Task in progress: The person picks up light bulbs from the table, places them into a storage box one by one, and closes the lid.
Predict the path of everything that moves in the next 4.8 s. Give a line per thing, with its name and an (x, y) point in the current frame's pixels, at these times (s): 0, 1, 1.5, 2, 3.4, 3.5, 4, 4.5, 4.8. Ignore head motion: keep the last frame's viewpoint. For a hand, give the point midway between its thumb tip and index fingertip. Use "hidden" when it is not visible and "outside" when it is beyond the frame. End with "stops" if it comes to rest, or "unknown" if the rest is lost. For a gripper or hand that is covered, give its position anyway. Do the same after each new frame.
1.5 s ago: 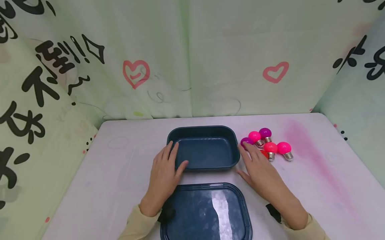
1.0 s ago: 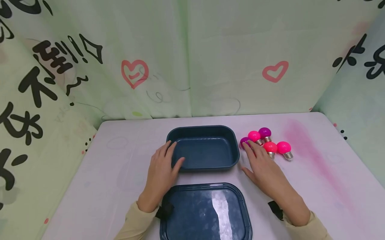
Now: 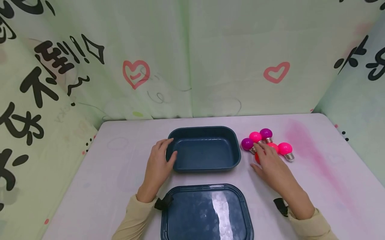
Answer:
red light bulb: (257, 157) (257, 157) (259, 158) (259, 158) (249, 144) (248, 143) (241, 141) (236, 139) (231, 140)
left hand: (181, 145) (173, 145) stops
right hand: (256, 156) (259, 159) (261, 159) (260, 159) (252, 147) (251, 146) (244, 142) (238, 140) (233, 141)

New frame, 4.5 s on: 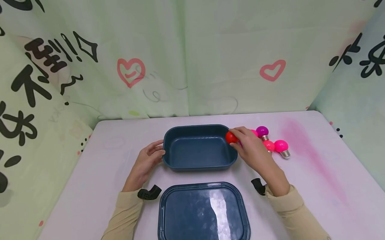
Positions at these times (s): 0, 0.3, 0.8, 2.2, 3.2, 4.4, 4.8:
red light bulb: (232, 137) (227, 138) (220, 143) (217, 150) (209, 162) stops
right hand: (234, 138) (230, 140) (223, 144) (219, 148) (227, 142) (243, 141) (244, 142)

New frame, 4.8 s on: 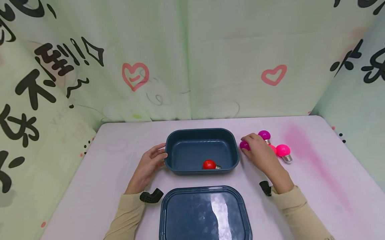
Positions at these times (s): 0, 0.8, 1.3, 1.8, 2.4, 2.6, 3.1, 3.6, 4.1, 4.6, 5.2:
purple light bulb: (245, 145) (244, 147) (243, 143) (242, 139) (237, 138) (235, 139) (227, 141) (222, 146) (219, 151) stops
right hand: (246, 145) (247, 147) (246, 144) (245, 140) (240, 139) (237, 140) (229, 144) (224, 148) stops

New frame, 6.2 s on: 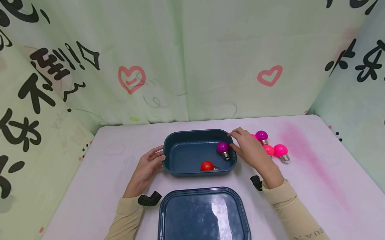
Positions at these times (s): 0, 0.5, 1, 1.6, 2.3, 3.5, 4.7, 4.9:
hot pink light bulb: (253, 137) (253, 137) (253, 137) (249, 139) (248, 142) (232, 132) (213, 149) (212, 150)
right hand: (234, 141) (240, 138) (248, 139) (251, 139) (251, 141) (237, 133) (216, 150) (215, 151)

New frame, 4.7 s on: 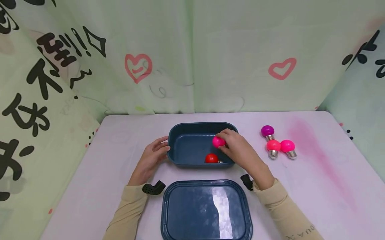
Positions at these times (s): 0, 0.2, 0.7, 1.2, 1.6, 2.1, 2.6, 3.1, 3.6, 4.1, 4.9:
hot pink light bulb: (219, 142) (218, 143) (217, 146) (217, 147) stops
right hand: (222, 144) (221, 145) (221, 146) (220, 148) (220, 147) (224, 145) (232, 143) (241, 141) (251, 139) (259, 140) (269, 143)

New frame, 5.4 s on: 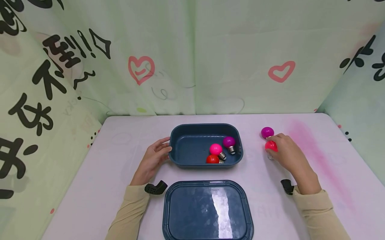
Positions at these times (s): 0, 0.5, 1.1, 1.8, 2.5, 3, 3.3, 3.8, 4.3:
coral pink light bulb: (271, 147) (270, 148) (269, 148) (257, 139) (243, 137) (232, 137) (223, 138) (213, 141) (207, 144)
right hand: (271, 146) (271, 147) (269, 147) (258, 139) (244, 137) (234, 137) (225, 139) (214, 141) (208, 143)

